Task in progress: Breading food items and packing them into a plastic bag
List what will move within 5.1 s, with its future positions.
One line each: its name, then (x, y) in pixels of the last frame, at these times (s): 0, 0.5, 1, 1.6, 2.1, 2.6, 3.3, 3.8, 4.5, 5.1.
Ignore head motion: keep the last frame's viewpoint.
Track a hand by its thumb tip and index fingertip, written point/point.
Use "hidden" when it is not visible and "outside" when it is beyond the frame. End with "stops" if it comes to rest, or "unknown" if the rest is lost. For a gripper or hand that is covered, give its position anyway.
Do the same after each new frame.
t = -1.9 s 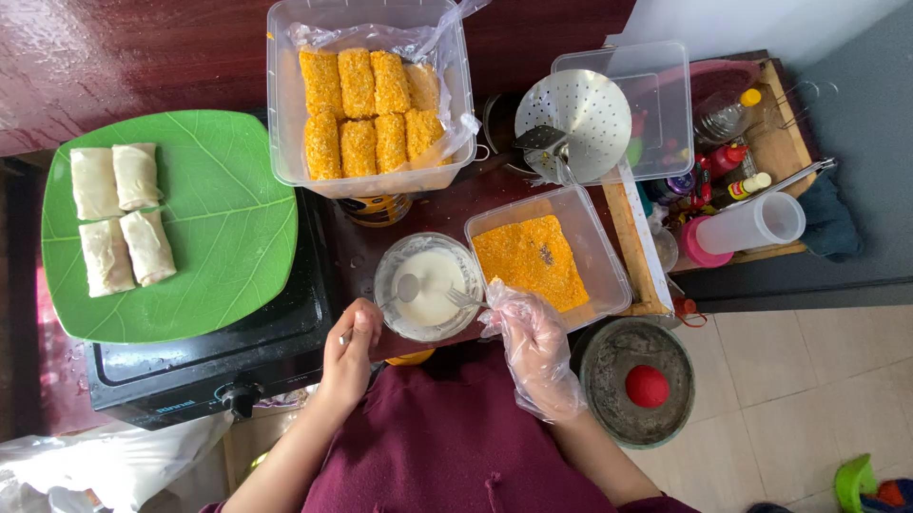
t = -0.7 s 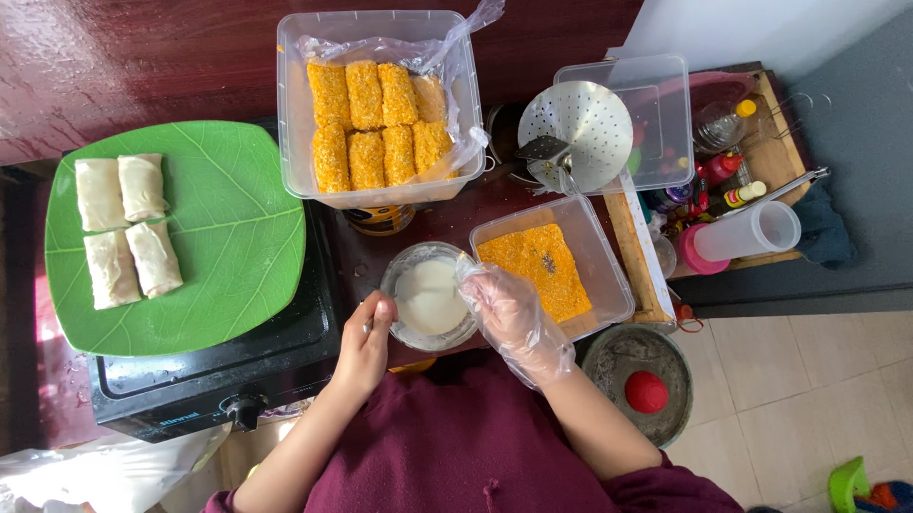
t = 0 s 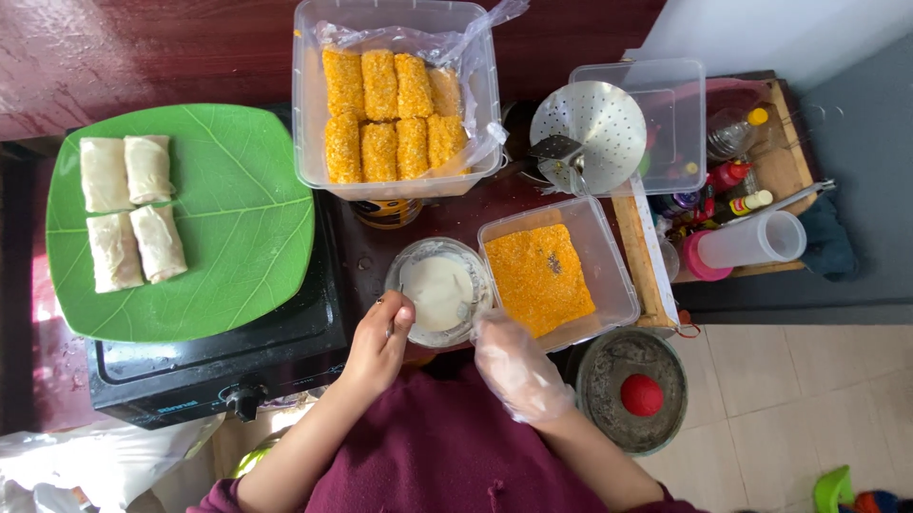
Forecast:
metal spoon: (398, 295) (396, 315) (380, 321) (378, 336) (376, 333) (382, 293) (378, 303) (379, 308) stops
metal fork: (478, 312) (465, 304) (452, 299) (446, 290) (452, 299) (454, 330) (452, 326) (454, 317) stops
spring roll: (439, 295) (434, 290) (421, 278) (411, 272) (420, 276) (423, 305) stops
left hand: (405, 304)/(412, 319) (390, 315)/(402, 337) (369, 335)/(381, 355) (362, 348)/(377, 366) (367, 342)/(375, 363) (358, 291)/(384, 311) (344, 313)/(331, 285) (347, 323)/(323, 298) (369, 387)/(309, 359) (385, 396)/(384, 399)
right hand: (488, 332)/(488, 341) (453, 321)/(459, 317) (469, 313)/(463, 291) (462, 313)/(450, 295) (478, 323)/(459, 312) (463, 340)/(465, 347) (467, 339)/(457, 333) (469, 335)/(462, 331) (469, 330)/(467, 317) (473, 329)/(469, 319)

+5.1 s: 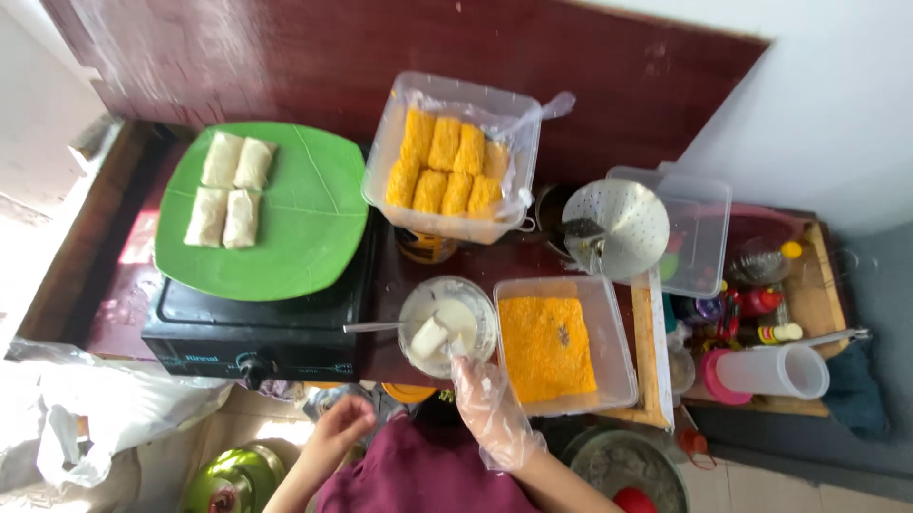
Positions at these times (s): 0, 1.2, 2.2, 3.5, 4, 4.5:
left hand: (369, 416)/(367, 419) (306, 461)/(306, 457) (308, 470)/(306, 465) (319, 485)/(320, 480) stops
right hand: (466, 373)/(463, 359) (470, 370)/(463, 356) (482, 368)/(461, 352) (472, 356)/(471, 363) (486, 368)/(488, 363) (472, 361)/(467, 359)

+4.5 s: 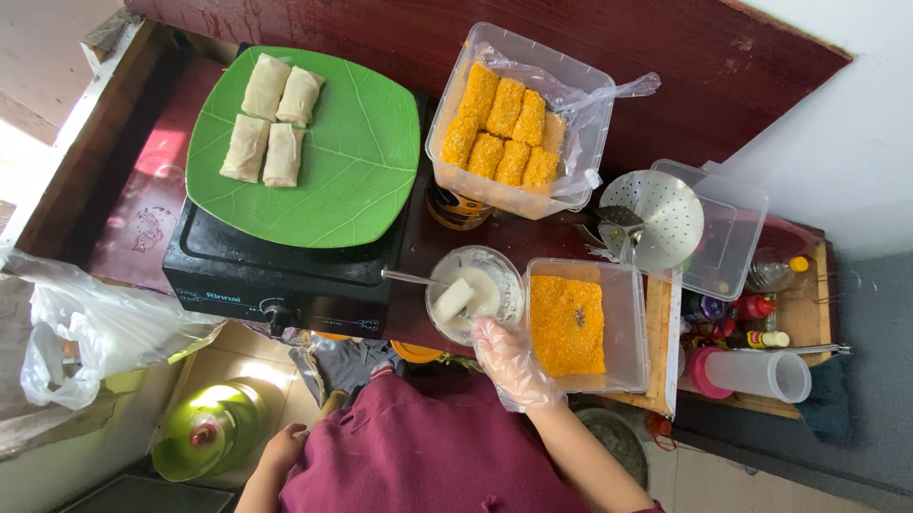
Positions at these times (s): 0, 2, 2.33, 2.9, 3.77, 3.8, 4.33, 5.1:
metal fork: (471, 319) (502, 319) stops
spring roll: (452, 299) (551, 318) (551, 318) (551, 318) (551, 318) (551, 318) (551, 318) (544, 323)
right hand: (482, 325)/(476, 323) (535, 308)/(538, 309) (585, 313)/(571, 302) (570, 310)/(566, 309) (583, 317)/(572, 323) (583, 315)/(572, 328) (563, 307)/(561, 297) (513, 304)/(566, 294)

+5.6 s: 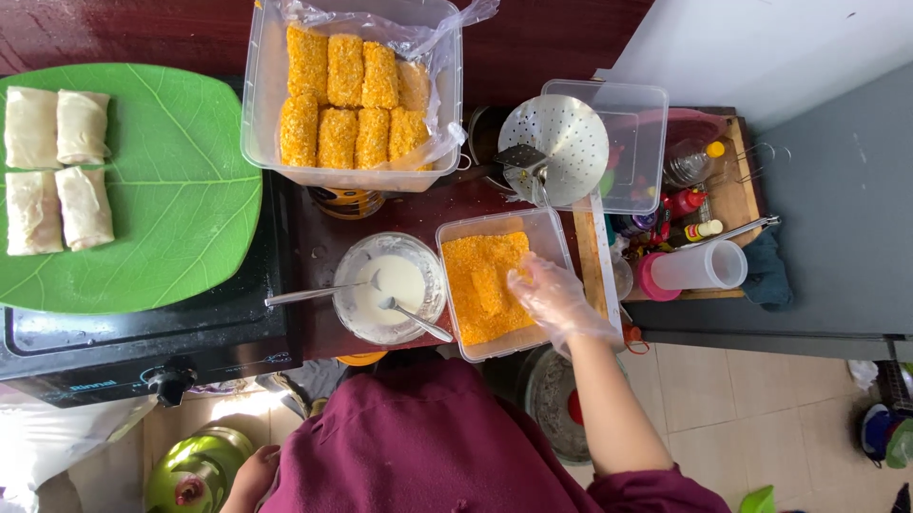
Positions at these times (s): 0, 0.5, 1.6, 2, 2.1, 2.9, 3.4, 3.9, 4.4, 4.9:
spring roll: (488, 289) (488, 289) (488, 286) (493, 282) (492, 287) (469, 278) (469, 278) (470, 274) (470, 278) (476, 286)
right hand: (503, 277)/(513, 281) (456, 314)/(463, 314) (465, 292)/(479, 281) (477, 292)/(483, 273) (474, 300)/(477, 279) (472, 313)/(508, 307) (493, 305)/(489, 297) (447, 272)/(482, 275) (454, 297)/(483, 271) (517, 281)/(474, 241)

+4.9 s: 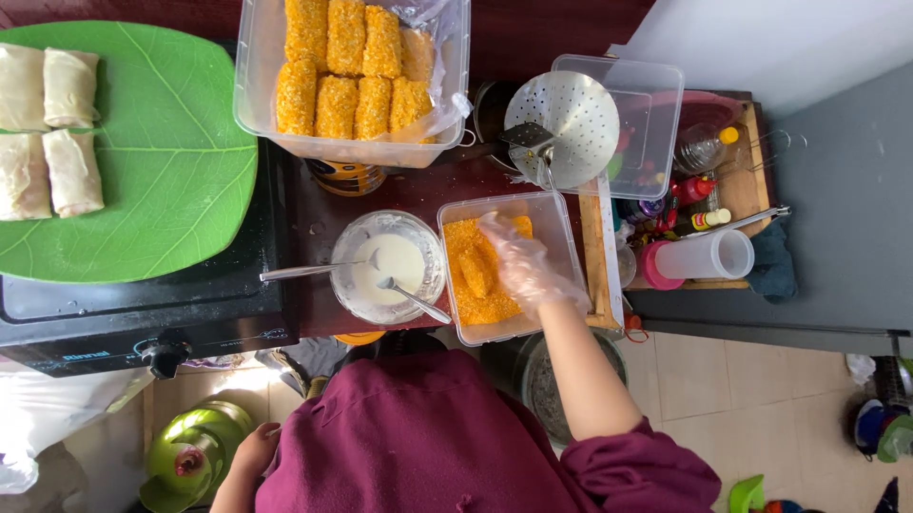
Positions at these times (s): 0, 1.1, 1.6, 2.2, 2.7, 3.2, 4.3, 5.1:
spring roll: (476, 269) (477, 266) (499, 264) (502, 260) (492, 270) (479, 266) (490, 266) (504, 263)
right hand: (518, 266)/(477, 223) (465, 282)/(473, 259) (491, 243)/(491, 239) (509, 279)/(498, 277) (492, 288)/(487, 279) (485, 288)/(520, 243) (466, 279)/(485, 250) (480, 252)/(483, 250)

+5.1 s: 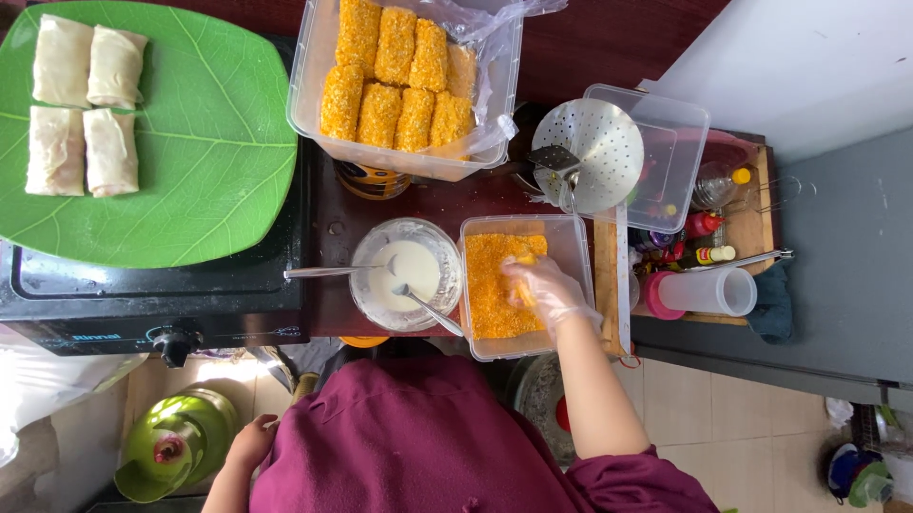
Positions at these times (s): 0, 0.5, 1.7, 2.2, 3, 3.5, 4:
spring roll: (522, 281) (504, 274) (507, 269) (496, 273) (497, 293) (527, 294) (528, 291)
right hand: (500, 268)/(502, 265) (491, 278)/(516, 266) (495, 286)/(509, 254) (485, 278)/(498, 261) (494, 313)/(505, 318) (524, 320)/(504, 291) (517, 284)/(519, 274)

